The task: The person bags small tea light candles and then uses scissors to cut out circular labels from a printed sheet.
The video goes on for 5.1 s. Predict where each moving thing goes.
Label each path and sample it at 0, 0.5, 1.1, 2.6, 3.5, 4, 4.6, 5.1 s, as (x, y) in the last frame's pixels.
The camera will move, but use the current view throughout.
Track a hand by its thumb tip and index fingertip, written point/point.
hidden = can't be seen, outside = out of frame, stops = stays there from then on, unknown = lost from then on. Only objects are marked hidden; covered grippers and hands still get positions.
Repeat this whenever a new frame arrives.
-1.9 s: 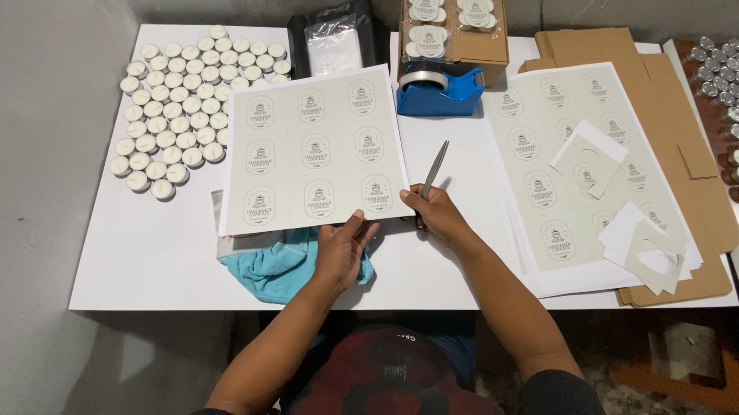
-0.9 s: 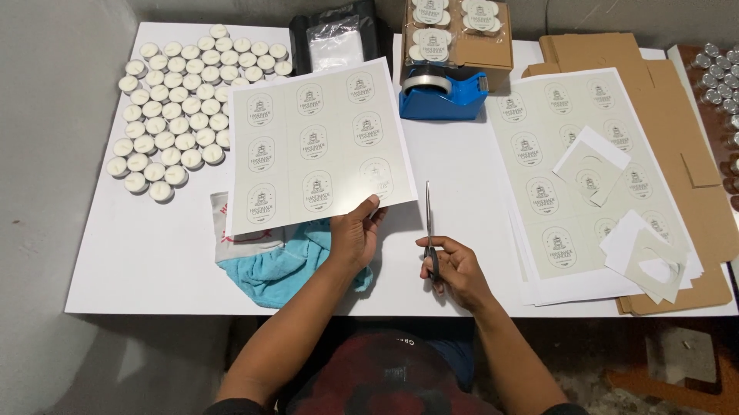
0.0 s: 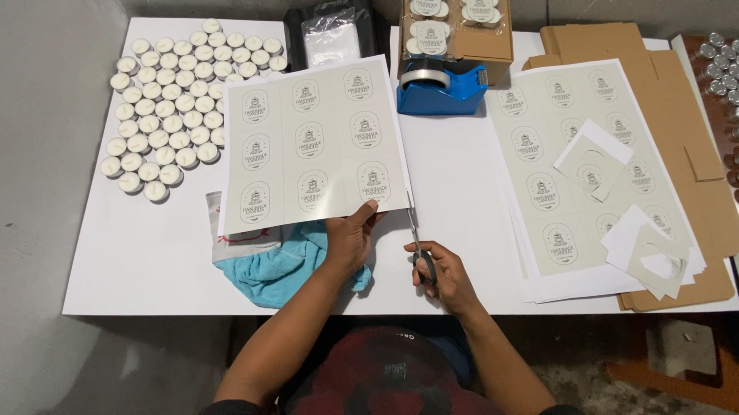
printed label sheet: (309, 138) (312, 141) (318, 141) (329, 147) stops
black-handled scissors: (417, 240) (416, 236) (419, 235) (386, 235) stops
left hand: (377, 200)/(356, 180) (380, 206)/(361, 191) (343, 207)/(348, 207) (369, 212)/(362, 209) stops
right hand: (418, 260)/(407, 252) (416, 255)/(405, 247) (420, 251)/(407, 243) (391, 255)/(379, 247) stops

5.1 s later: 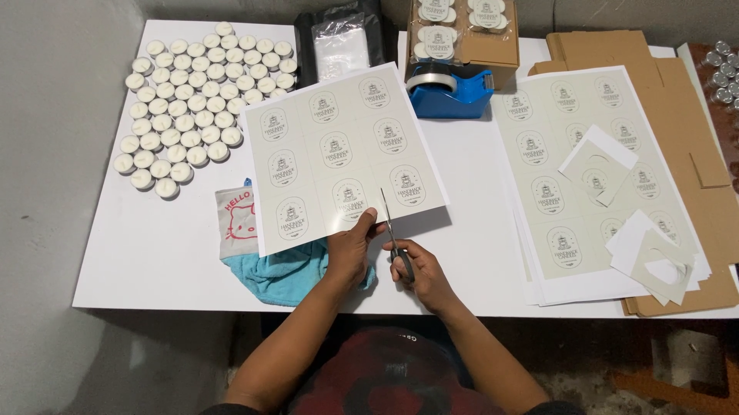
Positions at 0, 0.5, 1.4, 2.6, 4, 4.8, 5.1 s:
left hand: (375, 216)/(368, 212) (375, 214)/(368, 210) (374, 218)/(367, 211) (375, 227)/(372, 222) (362, 203)/(379, 223) (354, 209)/(364, 215) (359, 216)/(363, 217)

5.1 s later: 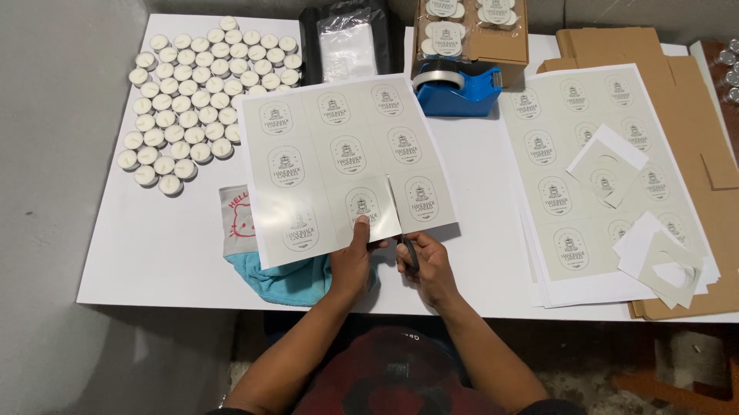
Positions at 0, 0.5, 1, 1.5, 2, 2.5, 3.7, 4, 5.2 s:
printed label sheet: (348, 154) (346, 156) (346, 155) (346, 155) (346, 155) (346, 156) (321, 149) (319, 169) (414, 129)
black-handled scissors: (400, 227) (397, 226) (396, 227) (394, 225) (394, 226) (392, 226) (444, 247) (453, 187) (535, 209)
left hand: (363, 216)/(367, 216) (361, 217)/(361, 212) (360, 215)/(365, 214) (361, 213)/(367, 218) (360, 214)/(363, 213) (360, 211)/(365, 216) (322, 228)/(319, 219) (298, 233)/(299, 214) (350, 183)/(337, 152)
right hand: (397, 244)/(394, 240) (393, 245)/(392, 241) (390, 246)/(392, 241) (389, 244)/(392, 240) (389, 244)/(390, 241) (386, 244)/(388, 240) (436, 284)/(436, 249) (433, 204)/(445, 188) (493, 204)/(524, 204)

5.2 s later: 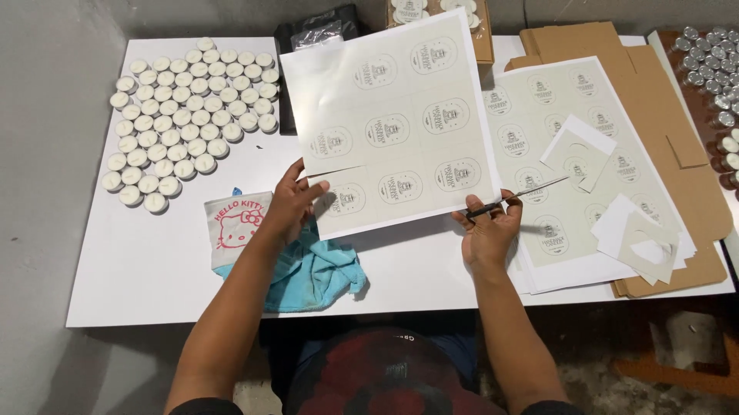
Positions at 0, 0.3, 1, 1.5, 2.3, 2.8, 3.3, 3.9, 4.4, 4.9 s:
printed label sheet: (389, 130) (399, 134) (415, 131) (417, 133) (422, 121) stops
black-handled scissors: (512, 198) (520, 201) (521, 227) (425, 267) (413, 245) (414, 233) stops
left hand: (330, 185)/(317, 157) (353, 210)/(331, 165) (357, 201)/(354, 166) (359, 203)/(354, 162) (366, 201)/(358, 158) stops
right hand: (472, 196)/(501, 194) (478, 200)/(508, 198) (504, 229)/(515, 225) (423, 284)/(418, 279) (409, 259)/(405, 258) (409, 246)/(406, 242) stops

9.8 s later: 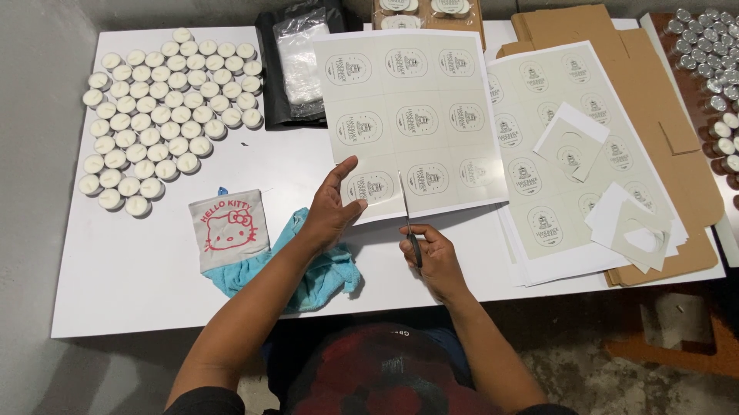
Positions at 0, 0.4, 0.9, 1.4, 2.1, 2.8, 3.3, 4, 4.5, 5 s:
right hand: (399, 243)/(401, 233) (399, 244)/(401, 233) (398, 242)/(399, 231) (399, 241)/(402, 233) (405, 233)/(407, 226) (403, 230)/(407, 223) (403, 230)/(408, 223) (401, 232)/(408, 226) (401, 232)/(408, 226) (402, 232)/(414, 215)

